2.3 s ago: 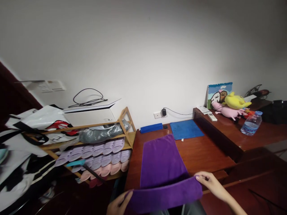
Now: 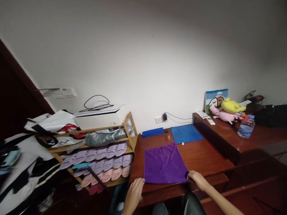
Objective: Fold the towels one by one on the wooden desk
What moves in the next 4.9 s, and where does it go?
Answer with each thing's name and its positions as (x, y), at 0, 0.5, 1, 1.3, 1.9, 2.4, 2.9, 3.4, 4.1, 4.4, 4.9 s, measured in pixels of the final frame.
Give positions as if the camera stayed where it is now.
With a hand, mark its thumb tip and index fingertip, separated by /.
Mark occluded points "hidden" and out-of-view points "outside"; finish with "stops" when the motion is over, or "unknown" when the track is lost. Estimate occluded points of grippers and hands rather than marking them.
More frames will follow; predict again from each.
purple towel: (164, 164) (159, 170) (159, 173) (159, 173) (161, 171) (161, 163) (163, 139) (172, 155) (163, 162) (161, 158) (160, 163)
left hand: (140, 184)/(145, 181) (139, 183)/(142, 182) (135, 199)/(137, 202) (140, 166)/(140, 168) (145, 156)/(144, 156) (140, 148)/(140, 148) (133, 134)/(132, 133) (125, 134)/(123, 132) (129, 141)/(126, 136) (141, 141)/(141, 138) (152, 178)/(152, 170)

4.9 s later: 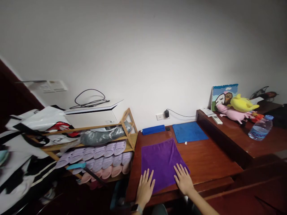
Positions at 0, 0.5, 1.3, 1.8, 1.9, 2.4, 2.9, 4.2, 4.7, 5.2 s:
purple towel: (161, 164) (165, 169) (162, 166) stops
left hand: (153, 180)/(153, 170) (160, 170)/(161, 163) (157, 176)/(157, 167) (166, 153)/(166, 147) (158, 153)/(158, 148) (160, 153)/(161, 147) (151, 153)/(148, 148) (165, 161)/(165, 154) (154, 169)/(154, 161) (162, 171)/(160, 162)
right hand: (175, 175)/(173, 166) (176, 166)/(179, 159) (173, 152)/(175, 146) (173, 152)/(175, 146) (173, 152)/(175, 146) (173, 152)/(175, 146) (172, 151)/(174, 145) (174, 162)/(176, 155) (176, 165)/(177, 157) (176, 167)/(178, 159)

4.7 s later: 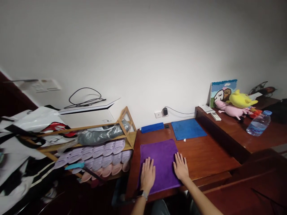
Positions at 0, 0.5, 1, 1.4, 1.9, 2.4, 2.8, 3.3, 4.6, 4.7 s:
left hand: (153, 167)/(153, 159) (160, 168)/(159, 160) unknown
right hand: (175, 162)/(175, 154) (175, 164)/(177, 156) (176, 164)/(177, 156) (176, 164)/(177, 156) (176, 162)/(176, 155) (173, 155)/(173, 148) (172, 152)/(172, 147) (170, 145)/(172, 140) stops

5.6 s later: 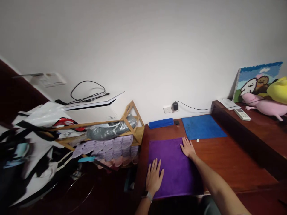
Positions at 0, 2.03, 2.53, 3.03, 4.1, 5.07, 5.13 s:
purple towel: (172, 167) (172, 167) (172, 167) (172, 167) (201, 204) (204, 129) (205, 132)
right hand: (182, 144)/(183, 138) (194, 196)/(187, 176) (194, 195)/(187, 176) (199, 198)/(188, 179) (273, 192)/(259, 185) (236, 140)/(232, 141) (234, 148)/(230, 147)

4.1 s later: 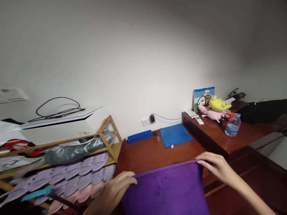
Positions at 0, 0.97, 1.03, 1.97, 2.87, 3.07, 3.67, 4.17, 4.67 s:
purple towel: (165, 192) (177, 137) stops
royal blue towel: (139, 136) (139, 136) (139, 136) (139, 136) (134, 145) (136, 151) (156, 210) (158, 200) (153, 167)
left hand: (129, 184)/(137, 186) (168, 153)/(171, 151) (167, 160)/(169, 158) (130, 178)/(132, 171) (130, 175)/(132, 171) (121, 167)/(125, 167) (153, 174)/(152, 168) (142, 172)/(141, 169) (95, 186)/(94, 177)
right hand: (199, 163)/(195, 161) (196, 141)/(195, 142) (196, 148)/(194, 148) (145, 147)/(143, 145) (140, 126)/(140, 126) (140, 125)/(139, 125) (154, 175)/(151, 171) (169, 178)/(166, 173) (212, 157)/(210, 154)

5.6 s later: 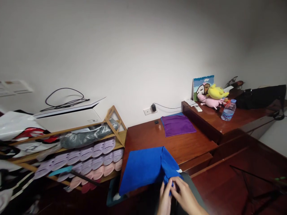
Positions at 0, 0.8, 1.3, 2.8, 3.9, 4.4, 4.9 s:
royal blue towel: (150, 169) (142, 170) (146, 173) (168, 181) (162, 152) (163, 155) (162, 156)
left hand: (171, 181)/(170, 176) (143, 169)/(144, 168) (155, 180)/(160, 174) (102, 168)/(102, 169) (124, 181)/(127, 177) (126, 188)/(127, 184) (123, 187)/(125, 182)
right hand: (170, 187)/(168, 184) (156, 177)/(150, 176) (155, 178)/(156, 177) unknown

